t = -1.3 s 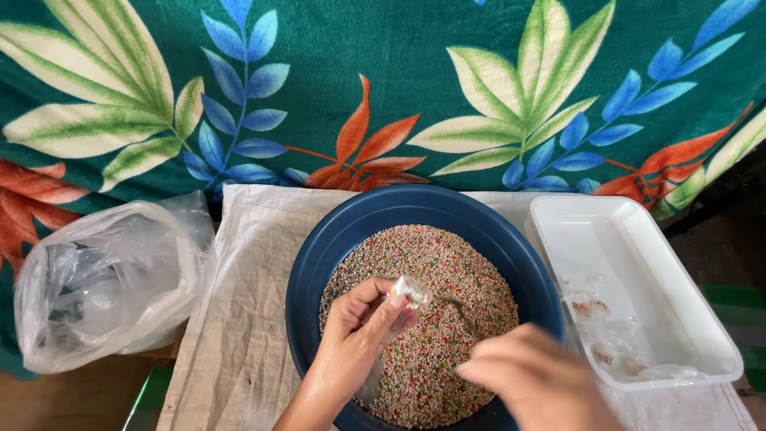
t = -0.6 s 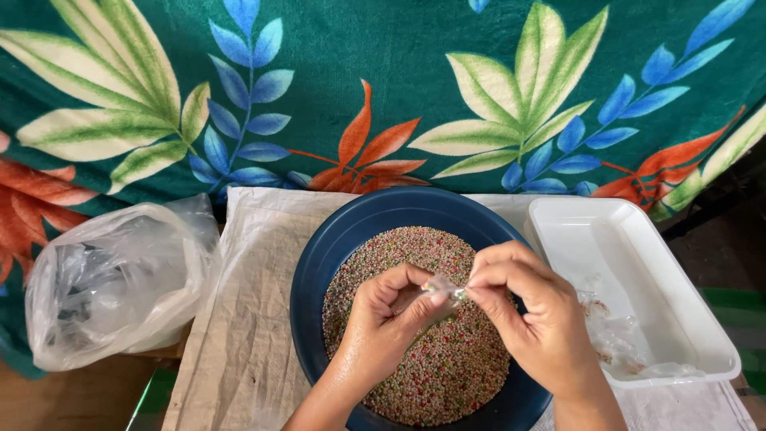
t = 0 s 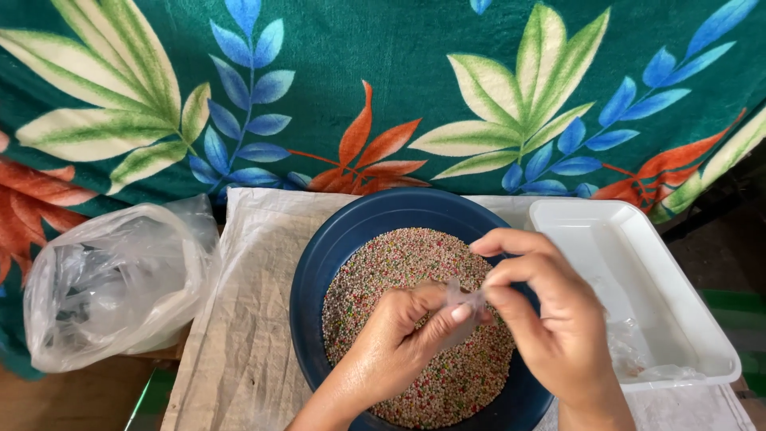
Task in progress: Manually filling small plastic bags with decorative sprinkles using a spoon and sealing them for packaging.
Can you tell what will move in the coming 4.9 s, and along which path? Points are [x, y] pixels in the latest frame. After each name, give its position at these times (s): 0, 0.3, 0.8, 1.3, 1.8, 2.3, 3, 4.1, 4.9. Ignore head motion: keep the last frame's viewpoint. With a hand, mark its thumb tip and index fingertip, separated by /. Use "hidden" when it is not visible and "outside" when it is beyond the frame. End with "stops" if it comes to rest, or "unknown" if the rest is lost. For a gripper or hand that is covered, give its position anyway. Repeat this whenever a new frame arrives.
small clear plastic bag: [464, 305] [464, 299] [511, 337] [477, 320] [486, 328] [464, 340] [494, 357] [480, 329] [510, 337]
left hand: [470, 308]/[484, 325] [477, 308]/[484, 347] [485, 367]/[482, 393] [447, 365]/[450, 397] [460, 373]/[450, 409] [421, 360]/[398, 376] [484, 362]/[477, 353] [487, 350]/[502, 332] [491, 370]/[456, 391]
right hand: [496, 281]/[489, 286] [479, 288]/[471, 298] [612, 245]/[602, 244] [608, 256]/[566, 204] [477, 338]/[476, 363] [628, 263]/[598, 319] [468, 354]/[469, 333] [489, 340]/[450, 337] [546, 300]/[540, 329]

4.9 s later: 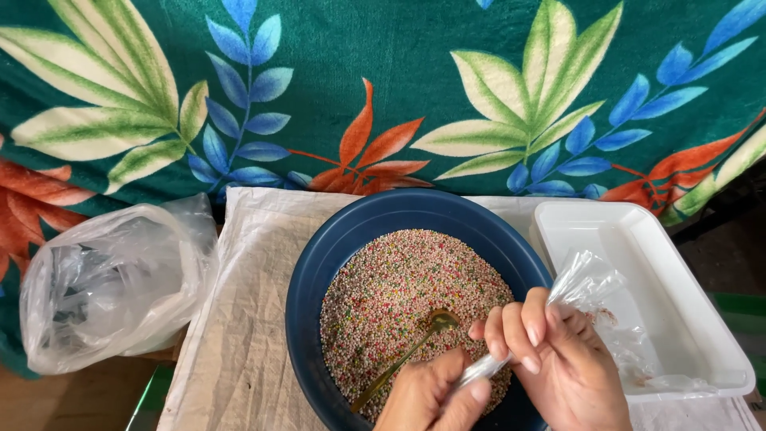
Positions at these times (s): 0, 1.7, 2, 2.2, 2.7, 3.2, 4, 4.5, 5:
small clear plastic bag: [509, 351] [463, 380] [496, 388] [478, 391] [440, 348] [462, 375] [465, 367] [432, 344] [443, 349]
left hand: [488, 384]/[452, 404] [427, 340]/[421, 397] outside [478, 409]/[470, 395] [436, 352]/[445, 354] [448, 361]/[460, 368] [458, 375]/[457, 366] [432, 338]/[433, 340] [431, 363]/[439, 350]
right hand: [547, 314]/[540, 345] [441, 377]/[448, 396] [490, 378]/[478, 377] [494, 392]/[494, 381] [416, 399]/[415, 376] [431, 398]/[419, 393] [493, 351]/[480, 334] [428, 366]/[430, 358] [450, 362]/[448, 362]

